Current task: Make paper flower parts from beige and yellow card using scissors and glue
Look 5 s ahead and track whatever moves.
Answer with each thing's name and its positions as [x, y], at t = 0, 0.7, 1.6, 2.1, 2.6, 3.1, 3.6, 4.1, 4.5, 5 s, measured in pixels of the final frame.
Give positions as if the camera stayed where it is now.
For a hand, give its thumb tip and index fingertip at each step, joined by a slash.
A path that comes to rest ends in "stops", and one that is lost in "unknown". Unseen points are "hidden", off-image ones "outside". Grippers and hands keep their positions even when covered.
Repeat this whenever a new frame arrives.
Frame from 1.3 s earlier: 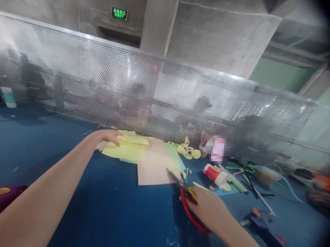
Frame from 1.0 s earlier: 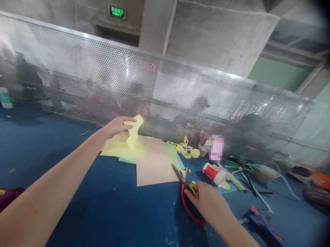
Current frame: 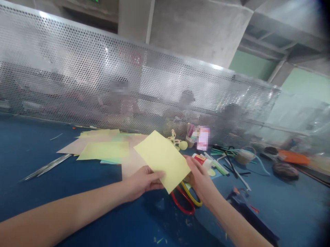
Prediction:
small yellow card sheet: [162, 160] [152, 160] [143, 155] [143, 155] [144, 154] [149, 162] [154, 148] [150, 150] [142, 159] [141, 161]
left hand: [165, 172]/[170, 170] [160, 170]/[162, 165] [160, 171]/[164, 166] [160, 171]/[164, 167] [162, 172]/[163, 167] [162, 175]/[163, 174] [146, 149]/[150, 148] [154, 158]/[158, 157] [157, 170]/[164, 172] [155, 170]/[162, 173]
right hand: [186, 159]/[180, 158] [169, 172]/[167, 168] [164, 178]/[164, 170] [166, 176]/[163, 171] [166, 174]/[165, 175] [168, 172]/[167, 175] [178, 163]/[177, 168] [177, 163]/[177, 171] [171, 170]/[167, 174] [171, 171]/[167, 173]

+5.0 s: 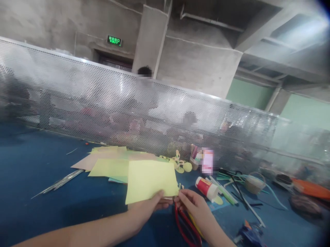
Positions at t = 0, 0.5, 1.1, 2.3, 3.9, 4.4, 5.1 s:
left hand: [165, 190]/[170, 194] [166, 191]/[173, 197] [165, 191]/[172, 197] [164, 190]/[170, 196] [166, 194]/[170, 197] [177, 207]/[177, 196] [171, 201]/[175, 198]
right hand: [179, 193]/[175, 195] [178, 194]/[176, 198] [178, 194]/[176, 199] [179, 194]/[176, 198] [177, 196]/[179, 202] [176, 197]/[182, 206] [173, 201]/[175, 204]

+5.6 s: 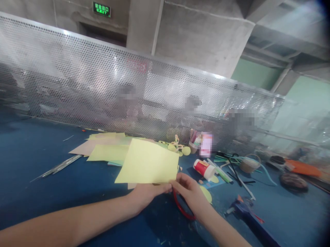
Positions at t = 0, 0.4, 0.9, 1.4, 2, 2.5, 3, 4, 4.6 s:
right hand: [170, 180]/[175, 188] [171, 180]/[171, 184] [171, 180]/[172, 186] [172, 179]/[173, 186] [173, 178]/[175, 186] [173, 178]/[175, 185] [173, 178]/[173, 184] [176, 177]/[175, 181] [172, 178]/[177, 187]

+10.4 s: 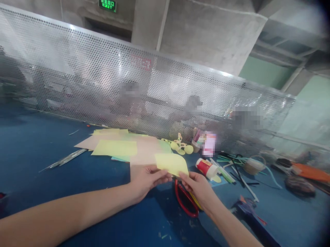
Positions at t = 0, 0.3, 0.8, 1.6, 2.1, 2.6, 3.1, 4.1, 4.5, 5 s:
small yellow card sheet: [172, 164] [169, 156] [168, 158] [168, 161] [165, 159] [165, 160] [166, 160] [169, 164] [169, 164] [175, 166]
left hand: [168, 171]/[170, 171] [167, 168]/[168, 172] [169, 172]/[171, 173] [169, 174]/[171, 174] [171, 178]/[171, 170] [172, 177]/[172, 169] [171, 176]/[171, 172] [164, 167]/[163, 173] [167, 170]/[167, 173] [167, 171]/[167, 178]
right hand: [179, 173]/[183, 183] [178, 176]/[178, 180] [180, 172]/[181, 182] [180, 175]/[182, 179] [180, 173]/[181, 178] [179, 172]/[179, 177] [177, 176]/[180, 184] [173, 180]/[173, 185] [172, 177]/[172, 187] [170, 182]/[169, 179]

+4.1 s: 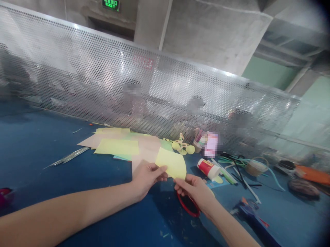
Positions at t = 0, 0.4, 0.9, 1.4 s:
right hand: [176, 179]/[175, 184] [175, 177]/[174, 187] [172, 181]/[171, 178] [170, 183]/[168, 177]

